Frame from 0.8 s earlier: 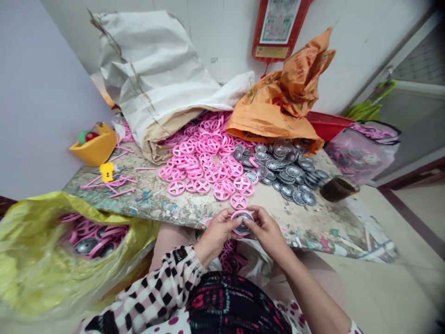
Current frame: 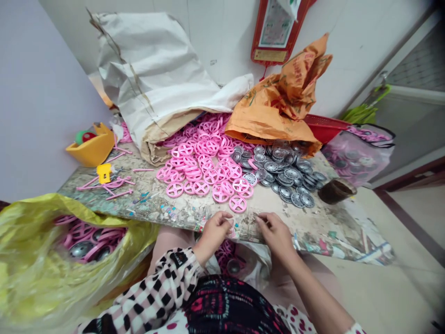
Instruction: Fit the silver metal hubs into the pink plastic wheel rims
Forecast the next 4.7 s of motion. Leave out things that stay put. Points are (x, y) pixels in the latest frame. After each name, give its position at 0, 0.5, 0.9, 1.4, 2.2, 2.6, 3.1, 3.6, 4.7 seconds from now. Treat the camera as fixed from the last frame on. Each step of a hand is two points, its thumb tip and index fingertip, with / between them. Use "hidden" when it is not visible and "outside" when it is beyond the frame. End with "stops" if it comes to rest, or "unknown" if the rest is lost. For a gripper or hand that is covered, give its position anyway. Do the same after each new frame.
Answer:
pink plastic wheel rim: (245, 190) (247, 192) (252, 204) (235, 221) (236, 225) (239, 223) (242, 225) (242, 227) hidden
silver metal hub: (250, 179) (250, 179) (250, 179) (250, 179) (264, 199) (247, 218) (241, 227) (242, 229) hidden
pink plastic wheel rim: (238, 204) (238, 204) (238, 204) (238, 204) (238, 204) (238, 204) (238, 204) (238, 204) (234, 219)
left hand: (231, 222)/(231, 218) (228, 220)/(229, 219) (232, 211)/(233, 219) (230, 219)/(229, 213) (232, 221)/(230, 216) (233, 222)/(232, 214) (243, 227)/(237, 219) (244, 229)/(238, 222) (236, 220)/(233, 222)
right hand: (258, 219)/(256, 219) (251, 190)/(252, 186) (258, 205)/(258, 200) (259, 202)/(250, 194) (263, 203)/(264, 200) (253, 214)/(251, 209) (248, 226)/(249, 214) (245, 228)/(244, 222) (257, 194)/(254, 192)

